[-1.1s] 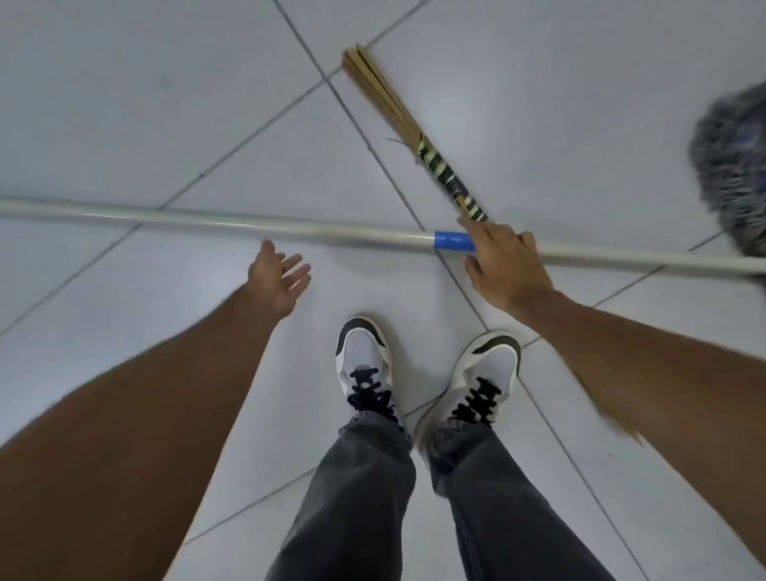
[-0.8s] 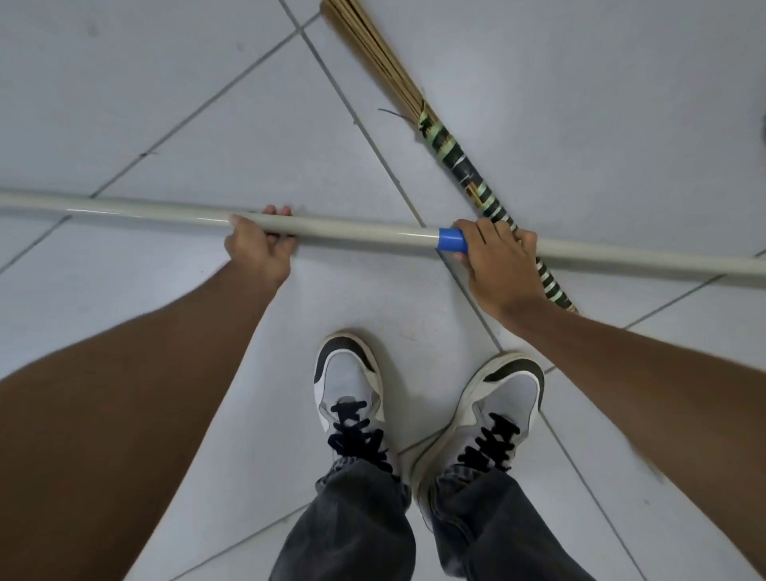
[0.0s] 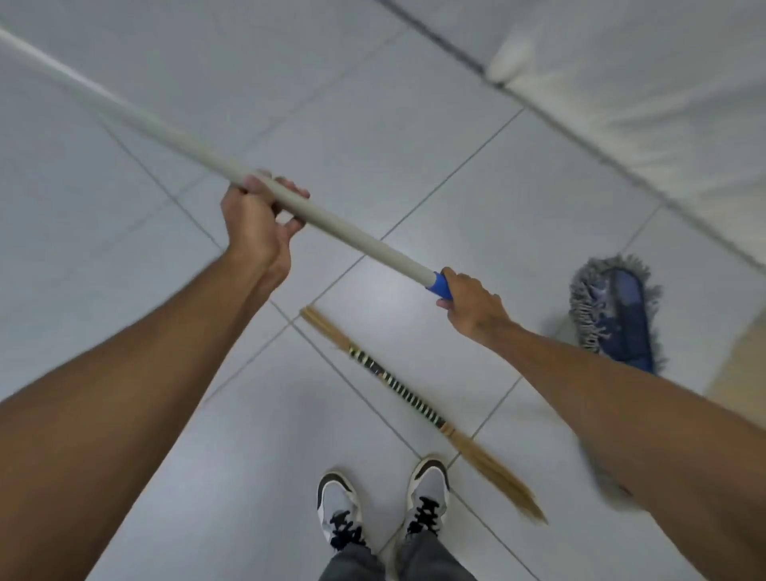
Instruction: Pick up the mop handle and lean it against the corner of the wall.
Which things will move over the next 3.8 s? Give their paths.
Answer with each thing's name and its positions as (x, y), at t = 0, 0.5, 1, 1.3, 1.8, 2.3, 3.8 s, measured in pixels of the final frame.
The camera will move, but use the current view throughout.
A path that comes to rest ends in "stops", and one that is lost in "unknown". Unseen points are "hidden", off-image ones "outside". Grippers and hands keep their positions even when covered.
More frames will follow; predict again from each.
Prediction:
blue flat mop with long white handle: (439, 285) hidden hidden hidden hidden outside outside

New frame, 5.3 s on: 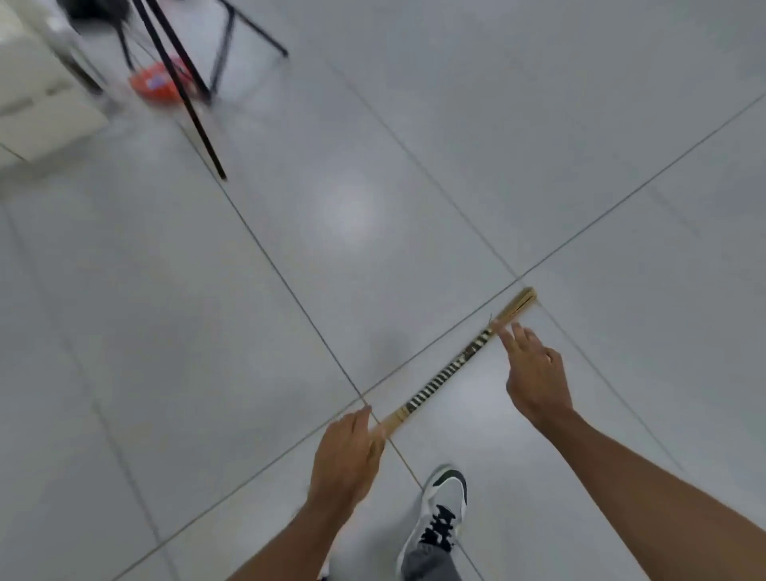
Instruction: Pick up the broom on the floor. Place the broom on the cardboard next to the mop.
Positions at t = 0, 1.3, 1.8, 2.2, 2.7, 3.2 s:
straw broom with green-black striped grip: (429, 389) hidden hidden hidden outside outside

